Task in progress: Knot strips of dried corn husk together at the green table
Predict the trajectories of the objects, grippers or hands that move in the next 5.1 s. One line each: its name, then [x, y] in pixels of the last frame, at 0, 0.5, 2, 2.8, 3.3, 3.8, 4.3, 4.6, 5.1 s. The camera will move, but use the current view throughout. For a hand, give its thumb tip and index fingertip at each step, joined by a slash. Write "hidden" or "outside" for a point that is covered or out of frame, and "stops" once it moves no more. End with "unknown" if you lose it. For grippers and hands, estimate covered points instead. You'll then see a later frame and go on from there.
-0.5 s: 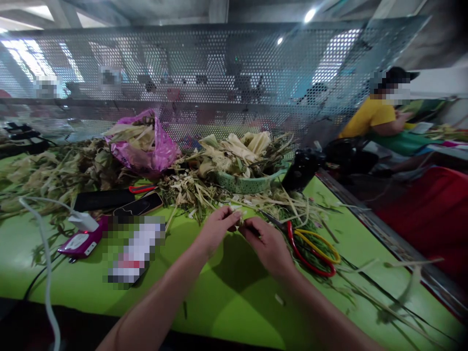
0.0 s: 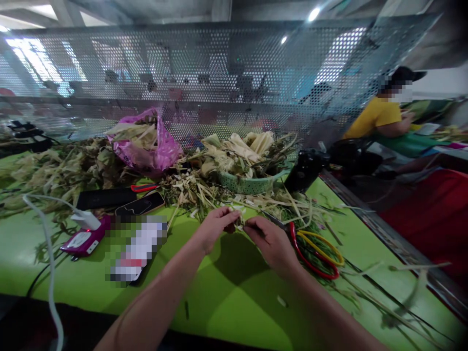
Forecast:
small knotted bunch of husk strips: [239, 218] [241, 218] [241, 217] [240, 217] [239, 218] [235, 214] [232, 211] [230, 211] [234, 213]
left hand: [242, 212]/[237, 221] [244, 214]/[238, 222] [238, 208]/[241, 213] [237, 207]/[234, 211] [246, 218]/[243, 213] [241, 212]/[237, 208] [234, 208]/[232, 205] [232, 206]/[230, 203] [236, 209]/[233, 206]
right hand: [246, 227]/[247, 231] [246, 228]/[247, 230] [252, 222]/[252, 225] [249, 224]/[246, 227] [251, 223]/[250, 227] [258, 217]/[260, 224] [253, 220]/[254, 208] [254, 220]/[256, 223] [247, 226]/[246, 227]

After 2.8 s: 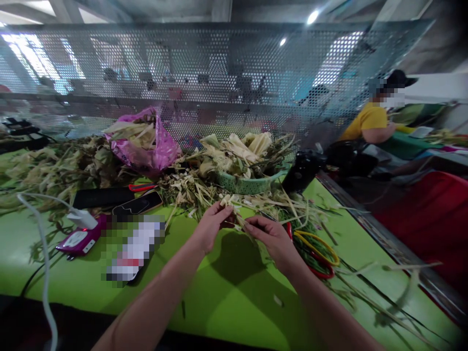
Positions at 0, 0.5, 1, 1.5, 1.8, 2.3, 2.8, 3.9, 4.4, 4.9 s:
small knotted bunch of husk strips: [237, 216] [237, 218] [233, 214] [229, 211] [227, 211] [231, 212] [227, 211] [197, 188] [193, 175] hidden
left hand: [234, 207]/[231, 211] [244, 218]/[240, 213] [238, 212]/[235, 208] [231, 208]/[229, 205] [229, 206]/[227, 203] [234, 208]/[231, 206] [228, 204]/[225, 201] [201, 181]/[199, 185] [198, 169]/[194, 168] [182, 152]/[182, 158]
right hand: [246, 224]/[243, 227] [248, 222]/[247, 226] [255, 217]/[257, 224] [250, 220]/[251, 208] [251, 220]/[253, 223] [244, 225]/[243, 227] [239, 228]/[240, 232] [250, 229]/[252, 239] [252, 231]/[253, 245] [257, 230]/[257, 247]

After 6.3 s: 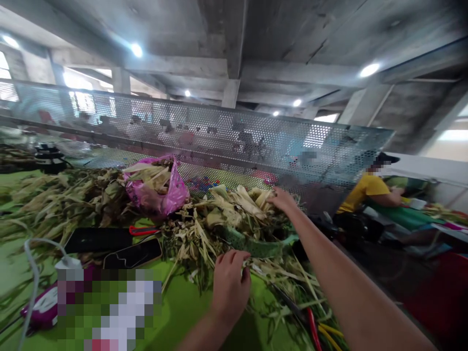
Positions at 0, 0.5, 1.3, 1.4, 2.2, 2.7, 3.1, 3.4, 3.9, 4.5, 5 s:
large pale dried corn husk: [263, 199] [278, 178] [296, 175] [298, 178] [251, 284] [271, 307] [262, 294] [261, 295] [256, 284] [247, 273] [262, 282]
tuft of corn silk: hidden hidden hidden hidden hidden [294, 275] [318, 279] [294, 267] [318, 274] [434, 295] hidden
left hand: [241, 269]/[251, 258] [239, 266]/[246, 258] [240, 263]/[243, 255] [244, 263]/[243, 254] [254, 271]/[253, 268] [277, 318]/[269, 300] [257, 303]/[254, 295] [258, 290]/[257, 293] [253, 282]/[249, 286] [248, 273]/[246, 276] [261, 280]/[259, 275]
right hand: [266, 199]/[270, 190] [280, 175]/[287, 165] [323, 172]/[342, 171] [324, 180]/[340, 178] [271, 294]/[279, 265] [299, 287]/[298, 286] [355, 279]/[351, 275] [284, 301]/[279, 279] [330, 277]/[331, 271] [446, 298]/[449, 291] [319, 278]/[311, 270]

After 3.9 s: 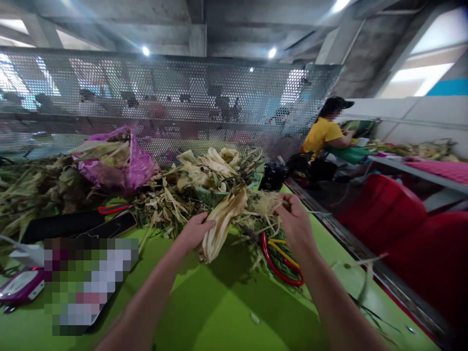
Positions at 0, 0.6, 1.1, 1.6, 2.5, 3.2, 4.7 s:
large pale dried corn husk: [222, 224] [214, 218] [225, 221] [234, 225] [224, 214] [228, 213] [221, 203]
tuft of corn silk: [266, 204] [340, 196] hidden hidden hidden hidden hidden
left hand: [216, 223]/[214, 226] [211, 217]/[212, 220] [221, 219]/[222, 216] [225, 217]/[228, 218] [223, 223]/[226, 218] [226, 225]/[227, 218] [214, 210]/[220, 212]
right hand: [274, 203]/[276, 199] [346, 195]/[349, 190] [264, 206]/[262, 202] [246, 216]/[241, 216] [235, 232]/[228, 224] [237, 232]/[238, 233] [228, 235]/[224, 229]

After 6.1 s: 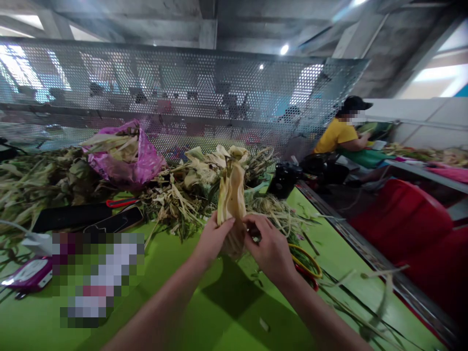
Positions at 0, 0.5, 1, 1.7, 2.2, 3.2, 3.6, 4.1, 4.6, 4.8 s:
large pale dried corn husk: [233, 207] [232, 207] [234, 207] [214, 207] [213, 208] [215, 205] [225, 208] [233, 208] [188, 195] [205, 199]
left hand: [237, 218]/[233, 212] [227, 212]/[231, 211] [231, 217]/[232, 210] [209, 205]/[213, 203] [208, 205]/[211, 205] unknown
right hand: [249, 233]/[243, 222] [241, 234]/[242, 227] [245, 234]/[245, 235] [258, 220]/[253, 211] [263, 227]/[263, 229] [242, 230]/[243, 226] [248, 226]/[249, 229] [247, 227]/[247, 227] [249, 226]/[249, 219] [242, 231]/[241, 220]

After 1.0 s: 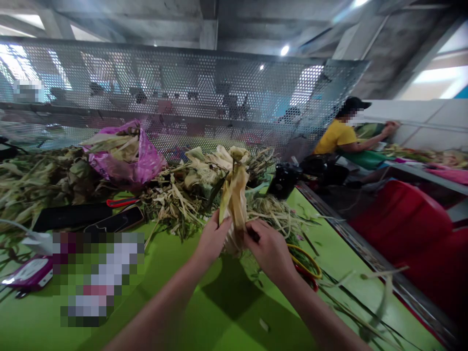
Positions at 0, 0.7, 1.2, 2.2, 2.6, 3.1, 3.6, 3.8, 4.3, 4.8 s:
large pale dried corn husk: [234, 207] [215, 207] [214, 208] [216, 205] [225, 208] [234, 208] [189, 195] [205, 199] [226, 202] [224, 205]
left hand: [232, 217]/[232, 210] [210, 205]/[213, 203] [208, 205]/[211, 205] unknown
right hand: [245, 234]/[245, 235] [258, 220]/[253, 211] [264, 228]/[264, 229] [243, 230]/[243, 226] [248, 226]/[250, 229] [247, 227]/[247, 227] [249, 226]/[249, 219] [243, 231]/[242, 220] [237, 235]/[241, 239] [250, 223]/[252, 227]

